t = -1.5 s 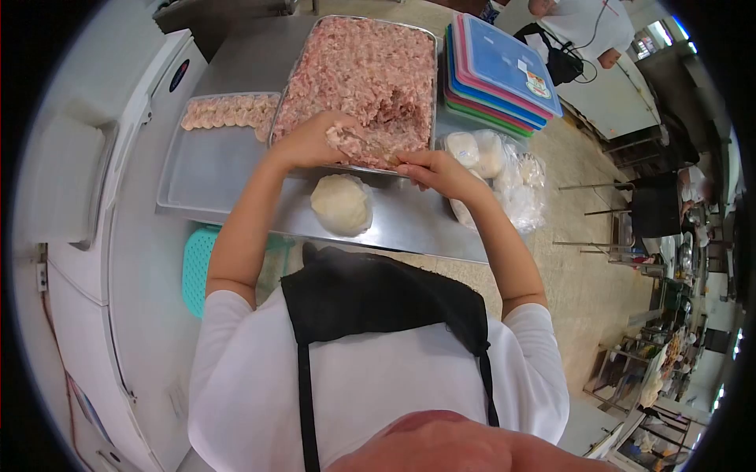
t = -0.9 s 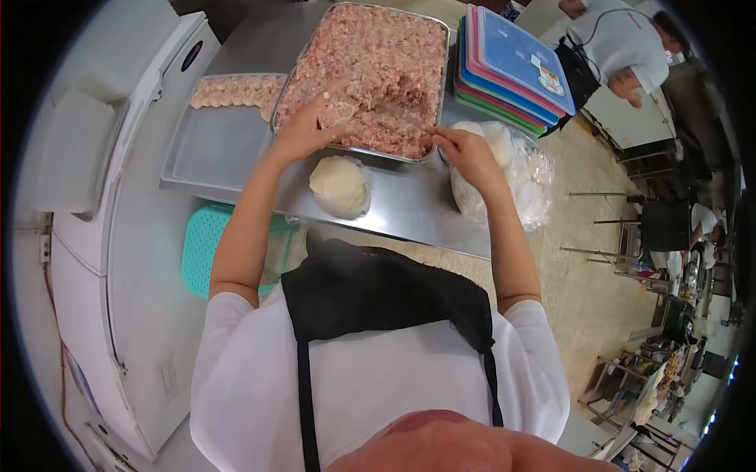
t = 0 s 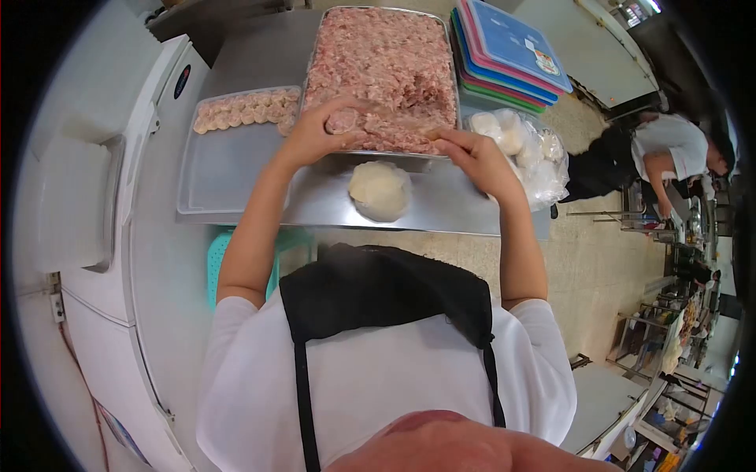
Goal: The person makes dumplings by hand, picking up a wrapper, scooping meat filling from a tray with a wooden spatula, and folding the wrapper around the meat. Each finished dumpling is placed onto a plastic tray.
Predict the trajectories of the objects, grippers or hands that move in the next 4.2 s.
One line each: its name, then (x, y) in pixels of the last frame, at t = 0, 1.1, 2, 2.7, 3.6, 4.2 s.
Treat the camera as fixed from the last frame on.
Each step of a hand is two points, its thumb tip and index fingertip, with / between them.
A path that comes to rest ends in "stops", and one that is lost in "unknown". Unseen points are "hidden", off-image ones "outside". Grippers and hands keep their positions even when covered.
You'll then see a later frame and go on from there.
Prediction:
wooden spatula: (408, 132) (405, 140) (462, 109) (442, 102) (422, 119) (404, 102)
meat-filled dumpling: (343, 122) (246, 123) (274, 126) stops
round dumpling wrapper: hidden hidden hidden (390, 189) (348, 122) (388, 89)
left hand: (359, 136)/(356, 105) (254, 135)/(246, 115) (345, 156)/(349, 132) (382, 178)/(380, 173) (342, 112)/(349, 108) (345, 66)/(376, 66)
right hand: (435, 147)/(428, 137) (420, 159)/(419, 151) (486, 115)/(494, 120) (463, 103)/(467, 106) (435, 123)/(445, 131) (422, 121)/(423, 110)

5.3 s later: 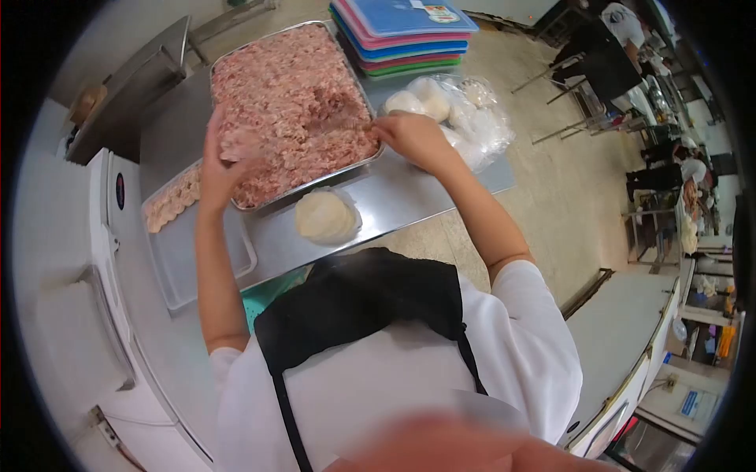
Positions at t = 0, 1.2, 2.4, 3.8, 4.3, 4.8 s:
wooden spatula: (358, 127) (295, 166) (329, 142) (339, 125) (348, 119) (344, 120)
round dumpling wrapper: (240, 146) (266, 166) (191, 208) (200, 207) stops
round dumpling wrapper: hidden hidden hidden (323, 215) (297, 217) (304, 222)
left hand: (253, 148)/(225, 108) (285, 180)/(275, 151) (207, 210)/(192, 200) (313, 215)/(308, 208) (302, 231)/(293, 225) (319, 227)/(311, 223)
right hand: (377, 134)/(377, 128) (339, 165)/(334, 158) (346, 144)/(344, 141) (368, 111)/(370, 113) (375, 115)/(379, 115) (372, 110)/(381, 109)

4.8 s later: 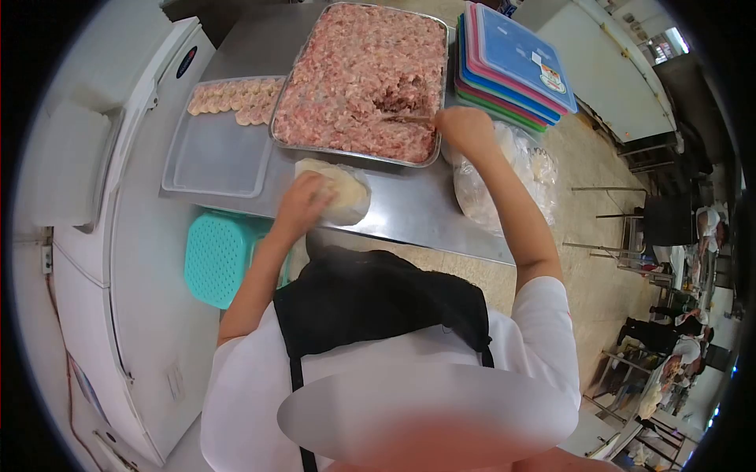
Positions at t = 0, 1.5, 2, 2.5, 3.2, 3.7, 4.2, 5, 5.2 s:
wooden spatula: (412, 117) (373, 126) (366, 132) (391, 123) (361, 81) (346, 132) (386, 133) (393, 115) (347, 107)
round dumpling wrapper: (321, 183) (312, 122) (310, 91) (313, 97) (297, 72) (305, 127) (316, 117) (304, 103) (308, 102)
left hand: (332, 196)/(328, 188) (312, 106)/(327, 106) (292, 66)/(324, 65) (284, 72)/(325, 70) (314, 80)/(322, 49) (322, 146)/(334, 116) (333, 139)/(333, 110) (326, 121)/(327, 85) (327, 116)/(327, 87)
right hand: (442, 123)/(450, 127) (381, 133)/(374, 148) (388, 141)/(389, 133) (408, 144)/(409, 136) (393, 112)/(390, 119) (374, 153)/(372, 143) (412, 152)/(413, 145) (416, 130)/(418, 120) (385, 129)/(385, 119)

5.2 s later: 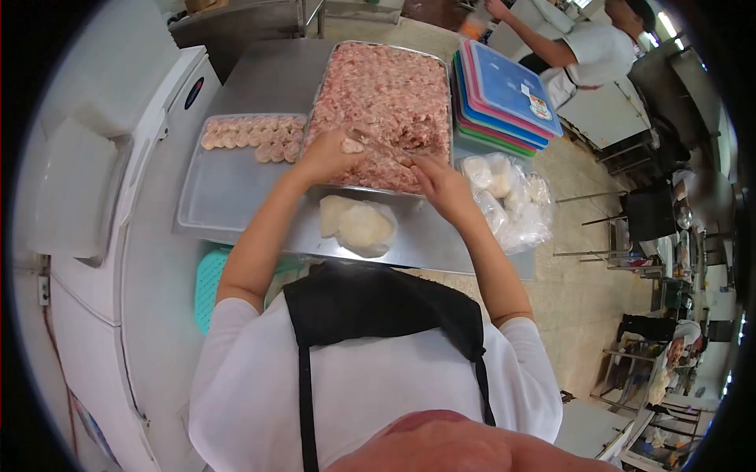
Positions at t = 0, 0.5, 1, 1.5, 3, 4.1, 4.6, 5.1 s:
wooden spatula: (384, 149) (412, 169) (411, 156) (440, 128) (399, 163) (381, 190) (389, 190) (405, 188)
round dumpling wrapper: (352, 144) (244, 159) (251, 148) stops
round dumpling wrapper: (334, 215) (334, 215) (334, 215) (340, 213) (350, 198) (351, 167) (358, 164) (366, 153)
left hand: (363, 156)/(360, 128) (255, 164)/(242, 147) (255, 156)/(243, 132) (364, 225)/(374, 203) (346, 189)/(352, 185) (337, 151)/(346, 150) (332, 144)/(348, 136) (335, 140)/(366, 132)
right hand: (420, 170)/(417, 160) (428, 177)/(427, 174) (426, 174)/(425, 173) (462, 137)/(467, 138) (414, 172)/(422, 173) (390, 199)/(397, 206) (397, 192)/(392, 191) (435, 203)/(437, 194)

